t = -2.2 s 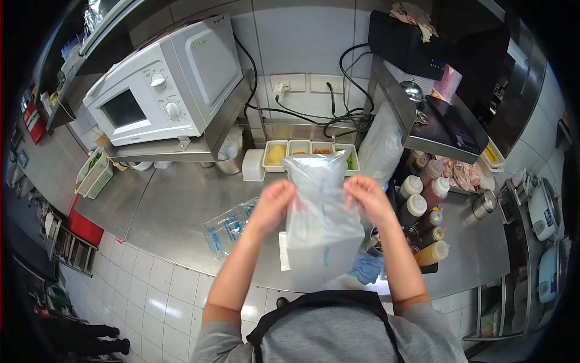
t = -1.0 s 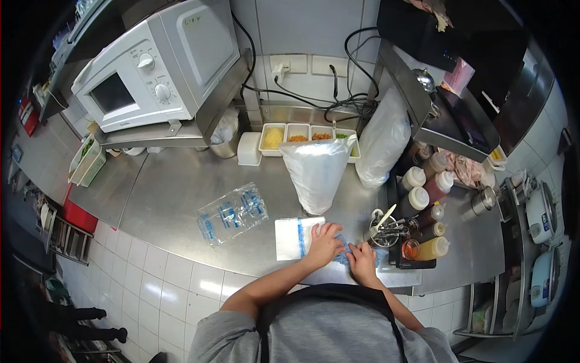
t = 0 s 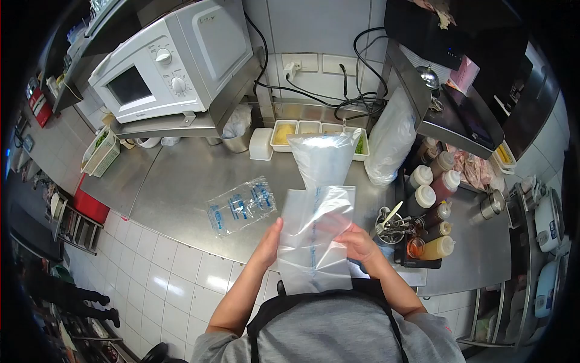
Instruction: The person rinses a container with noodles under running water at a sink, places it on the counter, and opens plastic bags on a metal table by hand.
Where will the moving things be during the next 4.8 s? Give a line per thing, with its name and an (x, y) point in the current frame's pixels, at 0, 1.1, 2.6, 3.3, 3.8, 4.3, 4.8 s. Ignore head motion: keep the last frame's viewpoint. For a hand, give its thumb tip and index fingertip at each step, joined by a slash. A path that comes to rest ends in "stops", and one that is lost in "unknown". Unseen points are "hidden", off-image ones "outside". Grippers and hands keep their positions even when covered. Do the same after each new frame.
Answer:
clear plastic bag with blue print: (315, 238) (285, 240) (333, 182) (321, 168) (323, 162) stops
clear plastic bag with blue print: hidden (257, 231) (257, 231) (257, 231) (255, 222) (319, 234) (311, 238)
left hand: (288, 223)/(294, 217) (262, 187)/(314, 200) (295, 135)/(301, 140) (305, 195)/(300, 195) (253, 203)/(245, 202) (297, 262)/(299, 250) (297, 205)/(298, 205)
right hand: (338, 237)/(323, 217) (316, 278)/(292, 283) (347, 133)/(347, 135) (342, 188)/(343, 191) (341, 237)/(344, 230) (339, 200)/(296, 210) (366, 197)/(327, 194)

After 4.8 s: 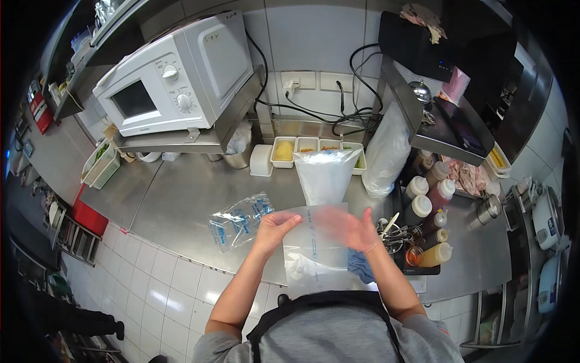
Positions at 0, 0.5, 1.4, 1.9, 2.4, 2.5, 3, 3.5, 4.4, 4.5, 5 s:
clear plastic bag with blue print: (316, 247) (320, 234) (330, 202) (324, 183) stops
clear plastic bag with blue print: hidden hidden hidden hidden hidden hidden (329, 259) (320, 253) (300, 258) stops
left hand: (299, 218)/(300, 218) (303, 216)/(307, 213) (299, 156)/(303, 161) (306, 201)/(308, 204) (302, 238)/(296, 229) (299, 250)/(296, 241) (319, 282)/(320, 279) (301, 235)/(299, 239) (292, 209)/(317, 218) (308, 226)/(320, 218) (306, 222)/(311, 206)
right hand: (365, 209)/(327, 207) (332, 212)/(330, 213) (352, 159)/(352, 162) (343, 185)/(341, 186) (349, 244)/(352, 239) (350, 252)/(353, 247) (351, 232)/(325, 236) (334, 228)/(329, 222) (307, 296)/(287, 291) (305, 300)/(285, 289) (333, 227)/(334, 224)

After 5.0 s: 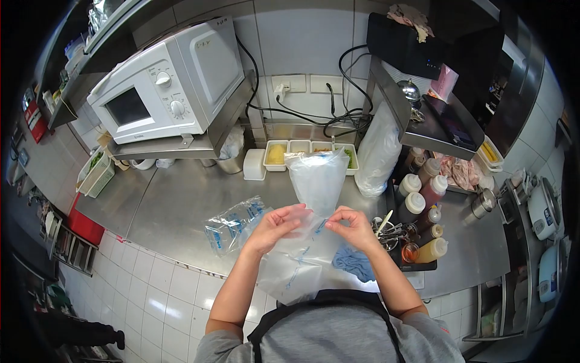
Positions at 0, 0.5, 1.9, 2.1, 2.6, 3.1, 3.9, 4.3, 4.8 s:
clear plastic bag with blue print: (299, 257) (320, 258) (319, 184) (319, 184) (319, 184) (319, 184) (319, 184) (319, 184) hidden
clear plastic bag with blue print: (254, 231) (254, 231) (254, 231) (260, 235) (269, 222) (266, 238) (286, 243) (311, 238) (332, 199)
left hand: (301, 223)/(305, 207) (313, 227)/(314, 243) (288, 211)/(276, 204) (266, 219)/(257, 212) (294, 250)/(298, 247) (269, 229)/(275, 229) (287, 223)/(287, 222) (300, 229)/(296, 248) (297, 158)/(298, 163)
right hand: (327, 226)/(328, 224) (331, 212)/(329, 218) (337, 221)/(341, 219) (340, 252)/(344, 246) (304, 236)/(284, 249) (316, 214)/(280, 228) (314, 228)/(312, 228) (319, 215)/(317, 227) (345, 157)/(345, 156)

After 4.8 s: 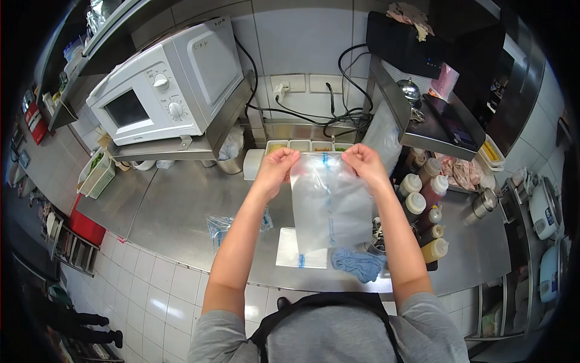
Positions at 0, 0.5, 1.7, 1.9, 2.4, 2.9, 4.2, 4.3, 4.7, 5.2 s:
clear plastic bag with blue print: (330, 201) (321, 192) (318, 184) (318, 184) (318, 184) (318, 184) (318, 184) (318, 184) (318, 184) hidden
clear plastic bag with blue print: hidden hidden (307, 242) (315, 256) (310, 252) (330, 211) (301, 250) (307, 246) (327, 246) (318, 185)
clear plastic bag with blue print: hidden hidden hidden hidden hidden (279, 227) (256, 222) stops
left hand: (296, 159)/(297, 164) (300, 209)/(301, 212) (308, 261)/(307, 256) (286, 264)/(292, 262) (299, 234)/(299, 230) (274, 215)/(263, 213) (289, 217)/(297, 211) (288, 214)/(295, 218) (306, 220)/(315, 226) (299, 199)/(302, 199)
right hand: (344, 158)/(344, 157) (334, 196)/(335, 193) (330, 241)/(310, 256) (330, 239)/(313, 241) (336, 236)/(323, 225) (375, 193)/(367, 185) (330, 219)/(329, 220) (330, 220)/(330, 222) (341, 206)/(339, 212) (337, 188)/(336, 191)

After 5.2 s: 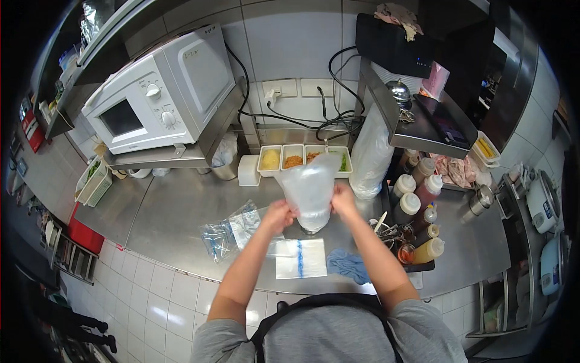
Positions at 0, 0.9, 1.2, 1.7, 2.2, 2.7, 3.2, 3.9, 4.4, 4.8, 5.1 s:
clear plastic bag with blue print: (249, 228) (249, 228) (249, 228) (249, 216) (290, 262) (293, 264) (303, 253) (306, 188) (307, 193) (307, 188) (307, 188)
left hand: (293, 204)/(295, 203) (296, 191)/(302, 181) (295, 223)/(293, 212) (256, 230)/(248, 225) (269, 248)/(259, 235) (283, 237)/(283, 236) (292, 240)/(299, 255) (299, 191)/(301, 193) (291, 213)/(291, 215) (295, 255)/(289, 246) (298, 252)/(294, 252)
right hand: (330, 192)/(329, 194) (335, 194)/(331, 189) (327, 222)/(329, 216) (311, 255)/(307, 256) (296, 224)/(263, 239) (312, 231)/(305, 229) (309, 226)/(307, 238) (331, 199)/(329, 205) (323, 201)/(324, 198) (337, 254)/(341, 246) (327, 266)/(329, 271)

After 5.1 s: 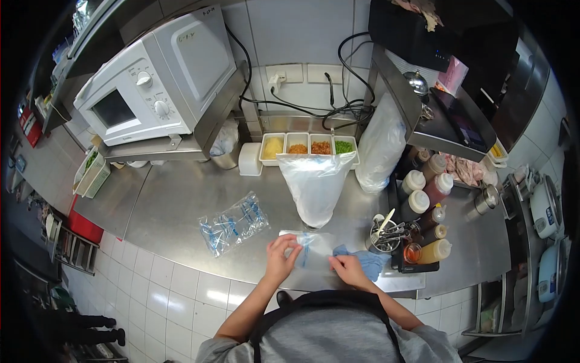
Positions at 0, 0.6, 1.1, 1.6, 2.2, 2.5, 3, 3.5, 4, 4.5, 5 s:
clear plastic bag with blue print: (310, 250) (312, 260) (313, 257) (347, 226) (306, 269) (304, 279) (304, 268) (309, 264) (308, 266) (314, 268) (308, 207)
clear plastic bag with blue print: hidden hidden hidden (283, 231) (270, 249) stops
left hand: (301, 250)/(297, 249) (285, 244)/(286, 237) (289, 236)/(290, 242) (286, 237)/(277, 218) (282, 232)/(310, 236) (298, 243)/(307, 217) (301, 261)/(293, 243) (304, 242)/(306, 238) (302, 238)/(304, 237) (310, 246)/(309, 265) (287, 157)/(290, 162)
right hand: (330, 264)/(333, 269) (342, 231)/(318, 233) (337, 222)/(329, 223) (386, 235)/(367, 220) (334, 307)/(306, 300) (326, 278)/(309, 260) (323, 264)/(322, 253) (328, 250)/(326, 241) (323, 248)/(327, 246) (327, 236)/(323, 244) (337, 153)/(338, 158)

